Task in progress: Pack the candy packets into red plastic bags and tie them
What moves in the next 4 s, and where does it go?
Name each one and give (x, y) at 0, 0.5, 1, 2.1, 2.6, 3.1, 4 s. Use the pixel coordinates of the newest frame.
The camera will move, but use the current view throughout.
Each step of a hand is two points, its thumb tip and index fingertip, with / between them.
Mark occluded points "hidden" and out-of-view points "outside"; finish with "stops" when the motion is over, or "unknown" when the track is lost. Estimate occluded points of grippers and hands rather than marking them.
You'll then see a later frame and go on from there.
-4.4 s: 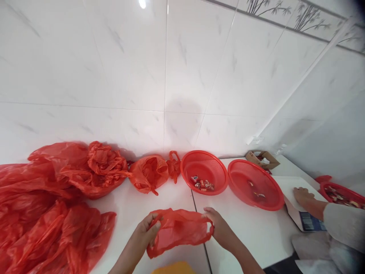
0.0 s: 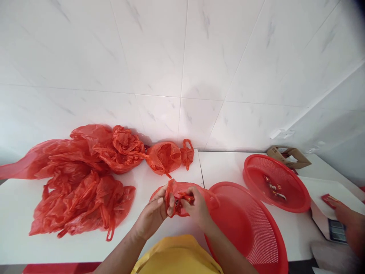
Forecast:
red plastic bag: (184, 198) (176, 202) (169, 203) (174, 220) (175, 219) (178, 218) (175, 200)
handful of candy packets: (176, 204) (168, 201) hidden hidden hidden hidden hidden
handful of candy packets: (185, 199) (175, 203) hidden hidden hidden hidden hidden
left hand: (164, 197)/(173, 183) (152, 193)/(158, 186) (139, 195)/(141, 184) (168, 205)/(170, 201) (168, 204)/(169, 205) (171, 208)/(171, 210) (165, 194)/(165, 196)
right hand: (182, 201)/(186, 198) (202, 205)/(206, 194) (199, 190)/(199, 192) (174, 196)/(175, 206) (182, 199)/(176, 209) (182, 205)/(178, 206) (176, 191)/(174, 188)

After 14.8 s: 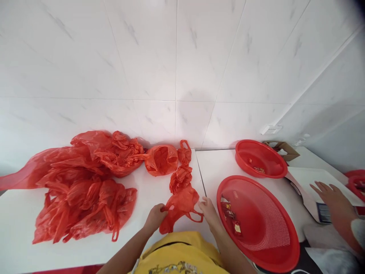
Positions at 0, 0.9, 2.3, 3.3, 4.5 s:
red plastic bag: (181, 179) (181, 179) (196, 170) stops
red plastic bag: (181, 207) (174, 217) (180, 211) (191, 199) (191, 204)
handful of candy packets: (229, 212) (229, 212) (229, 212) hidden (188, 197)
left hand: (168, 211)/(168, 212) (168, 204)/(166, 206) (159, 209)/(158, 212) (176, 197)/(170, 188) (180, 197)/(179, 199)
right hand: (200, 199)/(200, 197) (183, 211)/(181, 211) (186, 183)/(184, 174) (225, 205)/(220, 196) (196, 196)/(195, 193)

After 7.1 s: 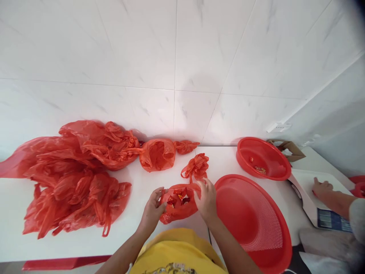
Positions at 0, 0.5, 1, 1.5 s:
red plastic bag: (179, 204) (175, 193) (173, 195) (171, 225)
handful of candy packets: (179, 199) (168, 193) (169, 195) hidden
left hand: (168, 203)/(164, 190) (151, 183)/(148, 172) (148, 196)/(155, 189) (167, 212)/(177, 202)
right hand: (196, 192)/(196, 184) (205, 182)/(206, 188) (200, 182)/(196, 182) (165, 210)/(167, 221)

